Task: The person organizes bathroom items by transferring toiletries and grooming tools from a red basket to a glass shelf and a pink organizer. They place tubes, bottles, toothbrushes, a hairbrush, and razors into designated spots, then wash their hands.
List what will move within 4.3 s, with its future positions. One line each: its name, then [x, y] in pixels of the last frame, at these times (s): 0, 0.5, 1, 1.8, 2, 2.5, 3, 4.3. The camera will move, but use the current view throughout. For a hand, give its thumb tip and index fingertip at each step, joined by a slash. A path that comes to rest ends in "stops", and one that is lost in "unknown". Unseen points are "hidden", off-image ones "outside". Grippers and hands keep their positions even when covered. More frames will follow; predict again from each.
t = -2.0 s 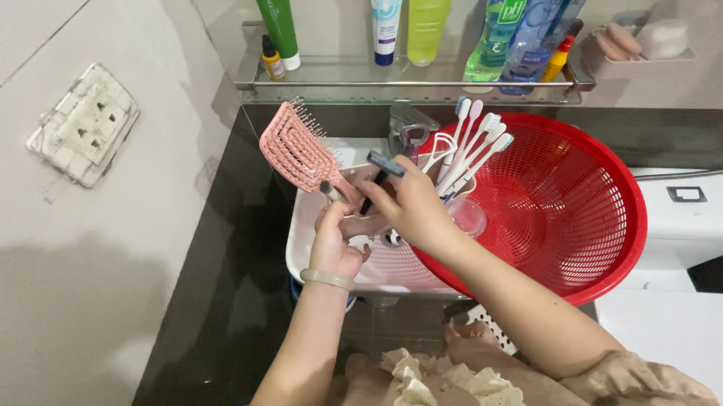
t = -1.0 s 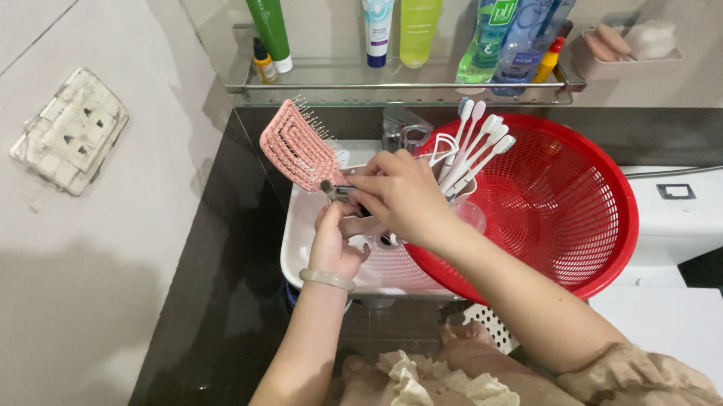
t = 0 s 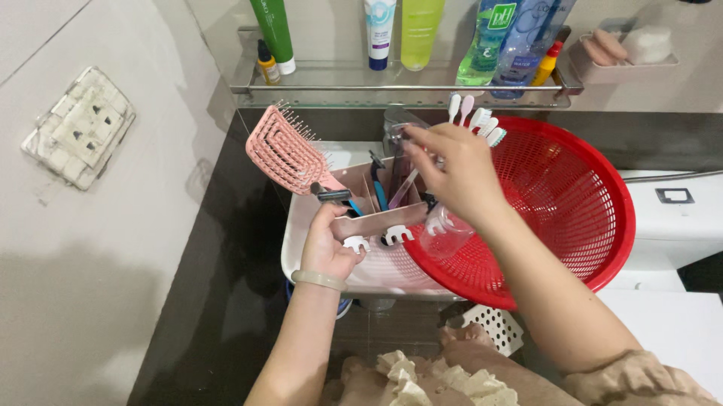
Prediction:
pink toiletry organizer: [382, 203] [378, 201] [377, 200] [381, 192] [382, 190] [379, 191] [372, 198] [319, 186]
blue and black razor with gray head: [341, 201] [334, 203] [331, 203] [342, 201] [341, 202] [335, 203] [326, 200] [270, 183]
blue and black razor: [378, 183] [360, 184] [357, 185] [368, 181] [367, 179] [363, 166] [353, 190] [297, 178]
dark razor with gray head: [429, 201] [423, 204] [416, 171] hidden hidden hidden hidden hidden
left hand: [341, 207]/[344, 203] [333, 211]/[329, 207] [330, 208]/[330, 207] [343, 209]/[337, 202] [343, 210]/[338, 204] [334, 210]/[332, 205] [328, 208]/[329, 204] [272, 193]/[277, 193]
right hand: [408, 150]/[408, 130] [434, 215]/[415, 203] [429, 161]/[431, 159] [370, 216]/[367, 180] [359, 220]/[361, 185] [357, 206]/[361, 191] [416, 191]/[409, 165] [359, 186]/[359, 166]

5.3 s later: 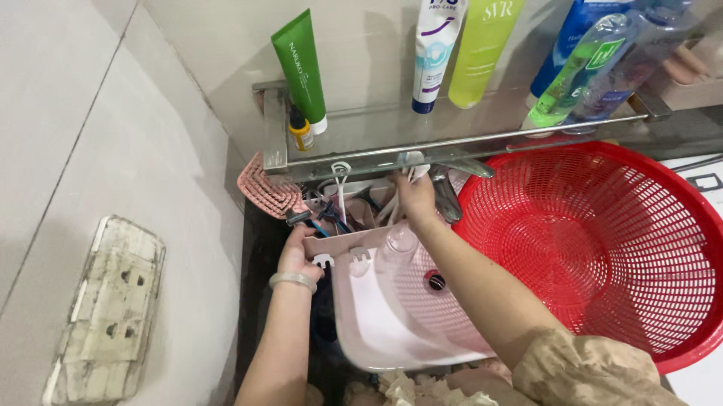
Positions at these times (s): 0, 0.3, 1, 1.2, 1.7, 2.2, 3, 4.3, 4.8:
pink toiletry organizer: [355, 221] [352, 205] [356, 196] [354, 197] [353, 198] [369, 194] [351, 194] [369, 197] [363, 197]
blue and black razor with gray head: [308, 221] [308, 205] [317, 195] [319, 196] [316, 199] [314, 192] [311, 197] [306, 196] hidden
blue and black razor: [334, 217] [335, 200] hidden hidden hidden hidden hidden hidden hidden
left hand: [305, 223]/[312, 230] [312, 209]/[318, 213] [319, 202]/[303, 184] [316, 196]/[295, 178] [308, 204]/[289, 189] [372, 183]/[361, 171] [395, 162]/[379, 148] [352, 175]/[339, 157] [348, 165]/[325, 159]
right hand: [397, 174]/[401, 166] [397, 170]/[399, 169] [398, 188]/[397, 185] [397, 187]/[400, 173] [391, 175]/[400, 168] [403, 187]/[407, 175] [395, 171]/[401, 151] [425, 174]/[428, 167] [409, 192]/[411, 184]

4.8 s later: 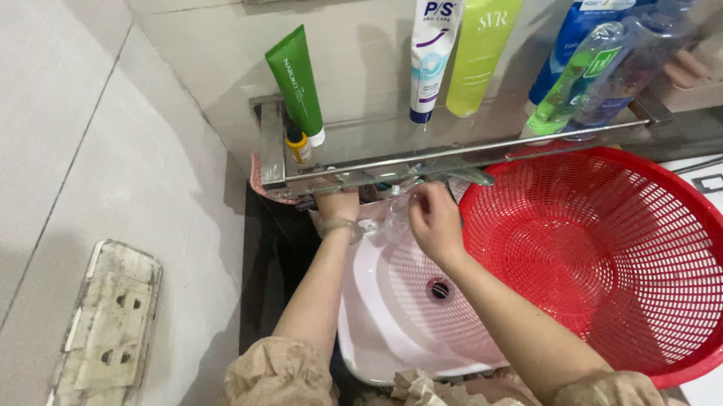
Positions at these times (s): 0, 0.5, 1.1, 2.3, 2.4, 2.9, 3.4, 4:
pink toiletry organizer: [366, 208] [351, 211] [364, 210] [350, 211] [349, 213] [353, 215] [349, 212] [364, 208]
left hand: [351, 176]/[327, 170] [348, 173]/[326, 170] [363, 185]/[358, 178] [333, 204]/[331, 179] [334, 205]/[334, 179] [350, 205]/[354, 182] [337, 192]/[336, 184] [370, 180]/[359, 172]
right hand: [411, 203]/[413, 195] [358, 212]/[351, 199] [370, 202]/[365, 192] [361, 223]/[366, 203] [361, 224]/[367, 203] [360, 219]/[369, 189] [369, 217]/[364, 201] [370, 222]/[371, 193]

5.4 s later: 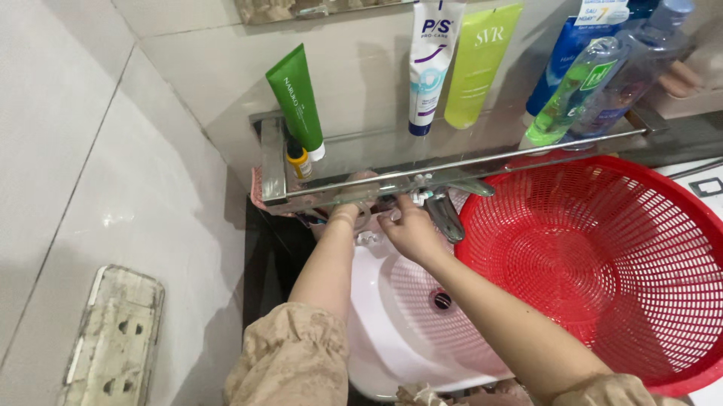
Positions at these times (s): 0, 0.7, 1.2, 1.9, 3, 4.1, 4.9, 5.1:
pink toiletry organizer: [366, 217] [355, 221] [348, 221] [344, 224] [358, 219] [358, 215] [343, 209] [343, 209]
blue and black razor with gray head: hidden hidden hidden [309, 216] [308, 217] [319, 218] [324, 226] [324, 226]
red plastic basket: [590, 271] [590, 271] [590, 271] [590, 271] [590, 271] [590, 271] [590, 271] [574, 268]
left hand: [378, 183]/[379, 180] [318, 212]/[315, 206] [312, 210]/[306, 202] [292, 219]/[292, 210] [355, 224]/[362, 204] [369, 223]/[362, 198] [433, 254]/[418, 231] [467, 271]/[424, 259]
right hand: [383, 218]/[393, 192] [381, 205]/[385, 191] [362, 198]/[362, 194] [340, 211]/[325, 202] [382, 222]/[374, 196] [396, 238]/[396, 206] [506, 238]/[502, 227] [643, 252]/[644, 243]

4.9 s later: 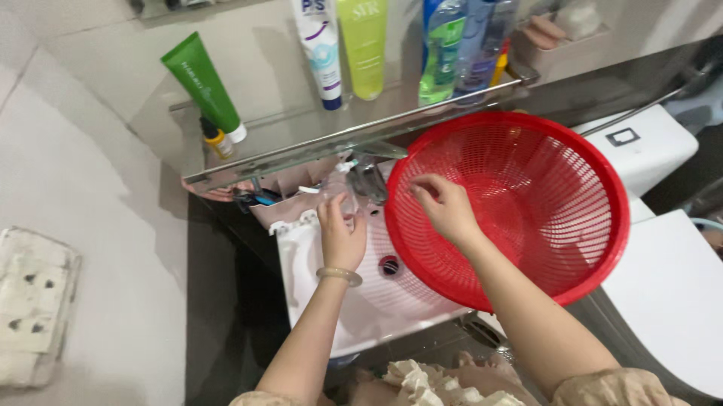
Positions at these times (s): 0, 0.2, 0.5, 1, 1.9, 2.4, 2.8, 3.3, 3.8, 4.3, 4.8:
red plastic basket: [508, 212] [487, 213] [477, 213] [518, 233] [646, 220] [703, 250] [690, 244] [700, 252] stops
beige mesh bath sponge: hidden hidden hidden hidden [448, 145] [448, 145] [448, 145] [448, 145] [444, 152] [455, 166] [511, 175]
left hand: [361, 213]/[346, 195] [397, 227]/[363, 224] [423, 258]/[422, 248] [457, 281]/[450, 261] [568, 234]/[555, 219] [538, 223]/[516, 219] [548, 202]/[524, 198] [483, 175]/[457, 167] [461, 166]/[453, 145] [448, 171]/[441, 162] [495, 167]/[509, 159]
right hand: [417, 188]/[414, 180] [525, 182]/[527, 175] [580, 260]/[580, 246] [591, 349]/[585, 297] [664, 319]/[644, 300] [658, 288]/[663, 289] [634, 283]/[637, 284] [614, 274]/[617, 271] [563, 190]/[564, 173] [525, 167]/[521, 156] [541, 161]/[527, 156]

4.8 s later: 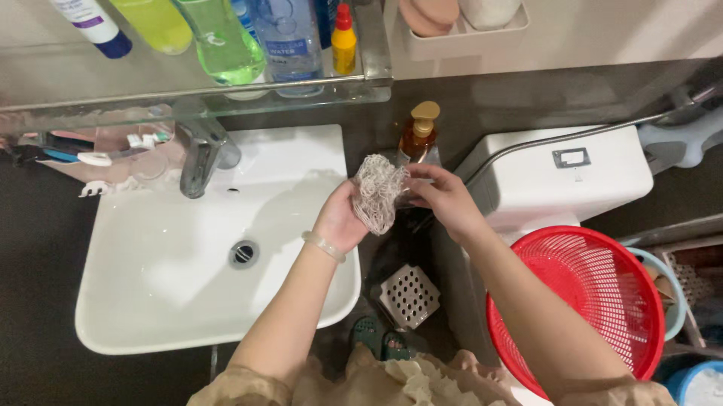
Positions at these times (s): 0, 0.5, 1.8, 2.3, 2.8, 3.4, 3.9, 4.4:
beige mesh bath sponge: [377, 192] [511, 237] [532, 304] stops
amber pump bottle: [418, 138] [418, 138] [573, 230] [597, 327] [578, 338] [592, 342] stops
left hand: [358, 178]/[380, 170] [514, 221]/[522, 226] [583, 257]/[584, 213] [579, 336]/[611, 274] [515, 292]/[529, 248] [493, 284]/[493, 243] [425, 242]/[407, 201] [248, 271]/[247, 253]
right hand: [413, 182]/[405, 170] [511, 247]/[523, 227] [603, 304]/[619, 288] [605, 324]/[610, 316] [598, 340]/[604, 333] [592, 362]/[618, 377] [491, 256]/[495, 248] [286, 161]/[277, 159]

